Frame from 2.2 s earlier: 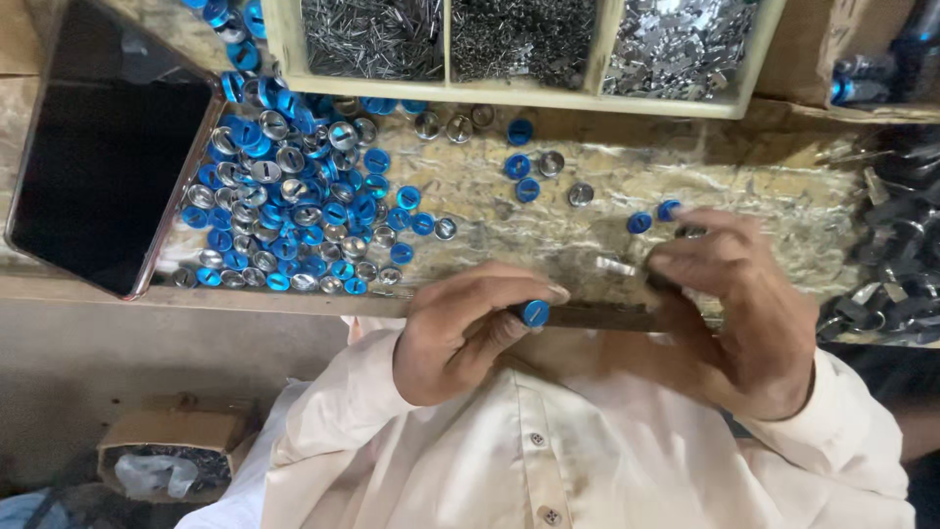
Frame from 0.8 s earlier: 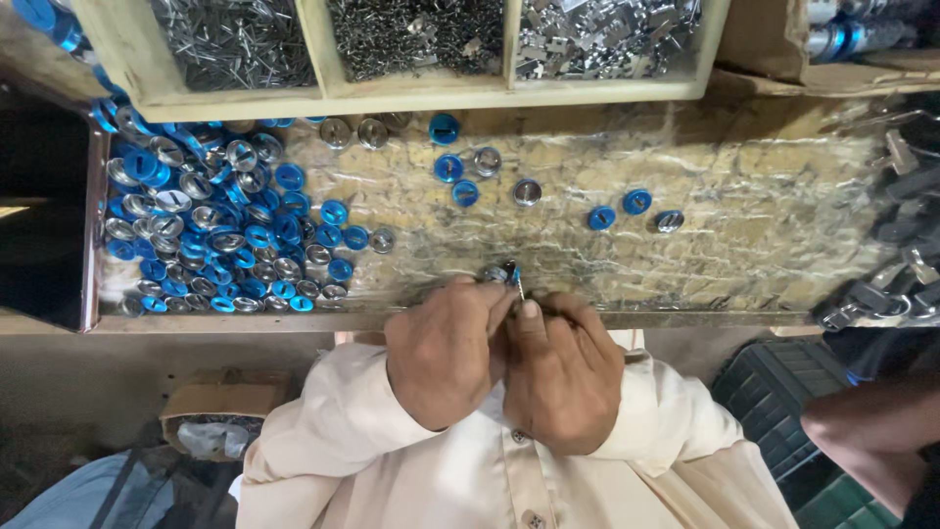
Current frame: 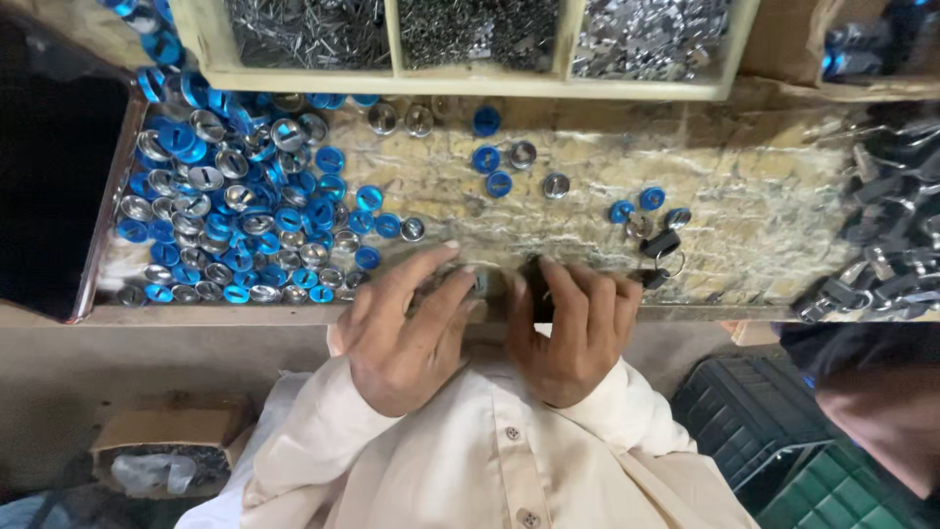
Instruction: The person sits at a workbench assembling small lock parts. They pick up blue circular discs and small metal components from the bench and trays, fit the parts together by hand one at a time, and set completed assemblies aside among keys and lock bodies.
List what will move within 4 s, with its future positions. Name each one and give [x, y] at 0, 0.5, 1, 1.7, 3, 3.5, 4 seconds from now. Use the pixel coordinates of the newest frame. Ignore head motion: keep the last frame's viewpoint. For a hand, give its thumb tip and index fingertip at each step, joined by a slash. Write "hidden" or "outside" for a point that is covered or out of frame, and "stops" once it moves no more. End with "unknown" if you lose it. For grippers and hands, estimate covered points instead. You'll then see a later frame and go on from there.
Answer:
grey lock cylinder: [473, 282] [462, 281] [462, 281] [548, 363] [550, 370] [547, 380] [547, 354]
thin metal pick: hidden [524, 370] [529, 351] [504, 381] [527, 364] [535, 348] [542, 333]
left hand: [465, 296]/[469, 269] [515, 377]/[514, 338] [513, 361]/[521, 361] [489, 375]/[500, 377] [519, 378]/[510, 371] [513, 385]/[504, 381] [529, 359]/[519, 346]
right hand: [529, 281]/[552, 266] [549, 380]/[556, 365] [548, 368]/[553, 341] [557, 372]/[550, 342] [556, 375]/[539, 335] [563, 378]/[545, 343] [575, 343]/[575, 339]

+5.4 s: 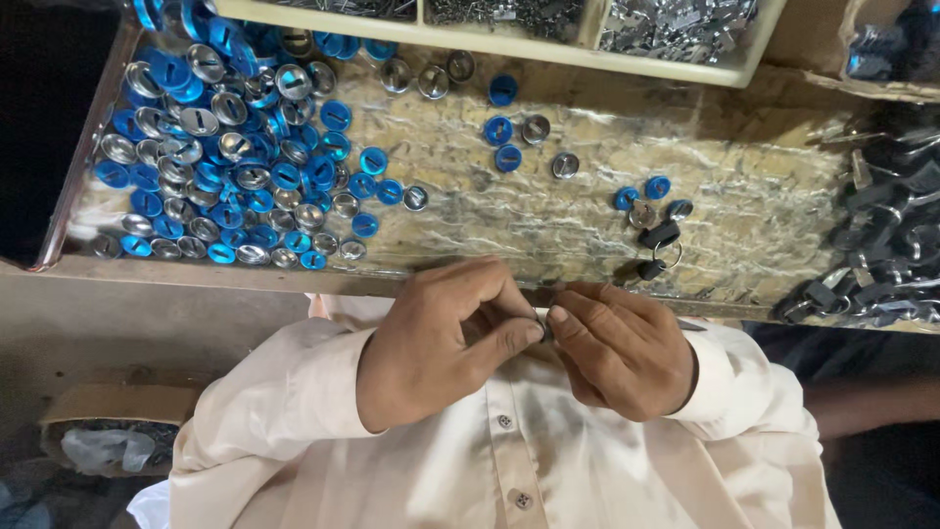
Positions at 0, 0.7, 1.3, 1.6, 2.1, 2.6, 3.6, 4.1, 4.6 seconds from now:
grey lock cylinder: [542, 329] [532, 324] [540, 322] [533, 317] [556, 321] [536, 324] [562, 294] hidden hidden
thin metal pick: hidden [527, 315] [529, 319] [531, 321] [533, 325] [522, 317] [500, 293] [491, 282] [497, 274]
left hand: [530, 334]/[512, 322] [506, 308]/[511, 311] [526, 328]/[530, 324] [518, 323]/[524, 317] [512, 327]/[512, 323] [497, 325]/[503, 323] [539, 351]/[551, 302] [499, 310]/[498, 313] [509, 303]/[511, 301]
right hand: [574, 330]/[568, 311] [540, 346]/[575, 324] [535, 320]/[560, 308] [531, 329]/[547, 304] [541, 327]/[567, 286] [537, 331]/[549, 296] [566, 311]/[585, 292] unknown

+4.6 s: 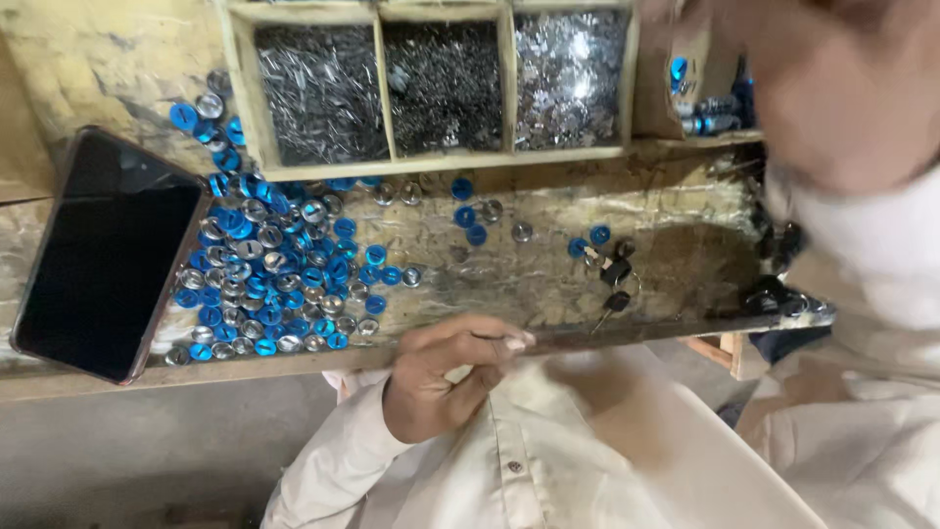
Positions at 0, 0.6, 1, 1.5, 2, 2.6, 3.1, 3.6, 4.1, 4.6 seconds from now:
pair of black-headed keys on a ring: [617, 285] [617, 285] [617, 285] [617, 285] [617, 285] [617, 285] [617, 285] [617, 285] [617, 285] [604, 299]
blue-capped lock cylinder: hidden [538, 348] [515, 375] [501, 403] [495, 366] [499, 369] [717, 261] [730, 203] stops
pair of black-headed keys on a ring: hidden hidden hidden hidden hidden [551, 376] [755, 299] [755, 230] stops
left hand: [507, 360]/[506, 357] [508, 348]/[505, 338] [490, 379]/[510, 341] [516, 401]/[521, 379] [503, 367]/[506, 347] [502, 365]/[502, 339] [518, 388]/[482, 304] [512, 364]/[491, 313] [474, 392]/[495, 370] [488, 387]/[490, 352]

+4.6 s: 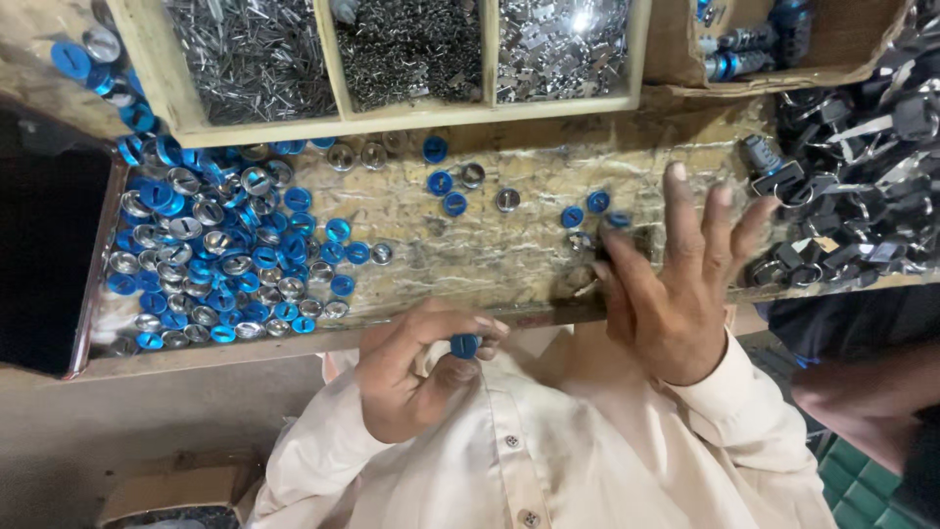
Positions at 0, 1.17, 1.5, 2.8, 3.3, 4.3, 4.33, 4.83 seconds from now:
pair of black-headed keys on a ring: [602, 264] [515, 333] [532, 334] [503, 304] [589, 263] [616, 239] stops
grey lock cylinder: [463, 350] [477, 326] [487, 330] [469, 296] [468, 316] [541, 336] [536, 338] hidden
blue and silver slotted cap: [464, 345] [477, 324] [490, 326] [479, 287] [556, 244] [552, 229] stops
left hand: [474, 361]/[476, 323] [493, 332]/[465, 317] [486, 329]/[473, 315] [475, 300]/[456, 276] [462, 325]/[465, 297] [528, 358]/[524, 341] [531, 355]/[528, 339] [481, 312]/[483, 305]
right hand: [610, 270]/[614, 244] [565, 342]/[545, 328] [564, 338]/[550, 327] [503, 331]/[508, 300] [592, 276]/[599, 248] [539, 347]/[549, 325] [533, 348]/[547, 326] unknown

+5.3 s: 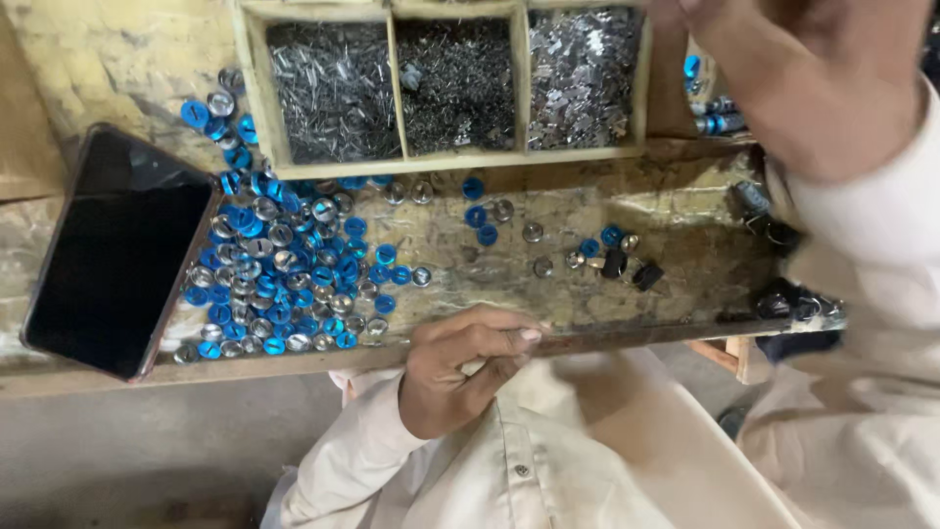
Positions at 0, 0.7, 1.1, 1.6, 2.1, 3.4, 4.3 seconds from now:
blue-capped lock cylinder: hidden [554, 351] [532, 360] [567, 424] [503, 358] [538, 376] [554, 383]
pair of black-headed keys on a ring: hidden hidden hidden hidden [816, 115] [591, 387] [589, 378]
left hand: [524, 355]/[531, 345] [510, 355]/[510, 350] [497, 377]/[483, 331] [564, 427]/[571, 420] [492, 366]/[492, 344] [515, 382]/[536, 357] [532, 392]/[550, 363]
right hand: [683, 2]/outside [569, 358]/[578, 327] [545, 377]/[561, 355] [571, 394]/[577, 412] [823, 187]/[837, 167] [571, 394]/[565, 350] [604, 399]/[568, 351]

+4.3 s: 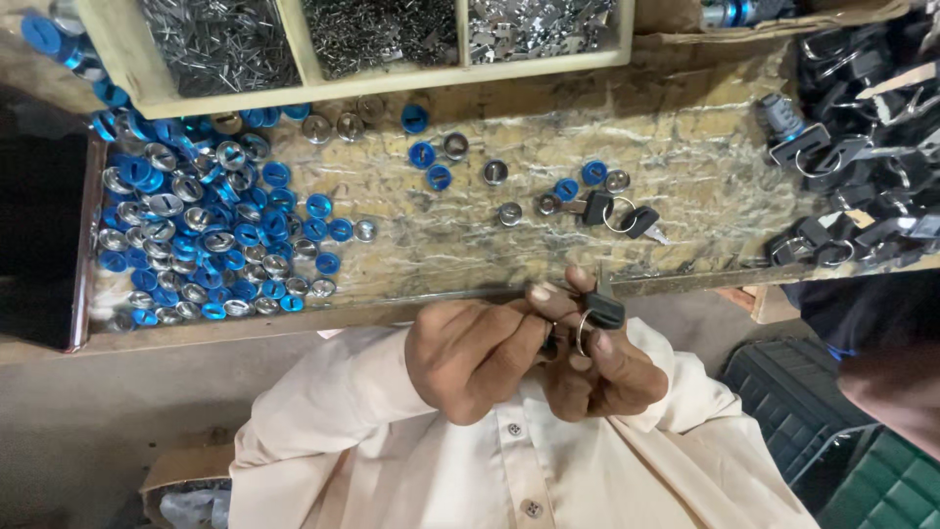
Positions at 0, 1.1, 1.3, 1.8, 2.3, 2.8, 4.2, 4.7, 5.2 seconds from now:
pair of black-headed keys on a ring: [618, 215] [618, 215] [618, 215] [622, 227] [596, 208] [516, 318] [526, 319] [546, 311] [528, 330]
blue and silver slotted cap: [548, 204] [548, 204] [548, 204] [562, 212] [551, 154] stops
blue-capped lock cylinder: [538, 338] [796, 159] stops
pair of black-headed keys on a ring: [587, 323] [840, 154] stops
blue-capped lock cylinder: hidden hidden [553, 350] [456, 336] [487, 303] [493, 317] [495, 309] [483, 321] [490, 330]
left hand: [517, 344]/[533, 316] [515, 330]/[491, 280] [536, 390]/[546, 330] [438, 336]/[461, 310] [488, 313]/[489, 279] [493, 323]/[490, 289] [500, 317]/[492, 287] [480, 329]/[500, 299] [483, 328]/[495, 314]
right hand: [602, 346]/[565, 296] [764, 25]/outside [561, 390]/[546, 360] [596, 226]/[612, 205] [586, 217]/[592, 195] [512, 314]/[507, 312] [529, 343]/[525, 339] [590, 320]/[571, 312] [570, 340]/[543, 335]

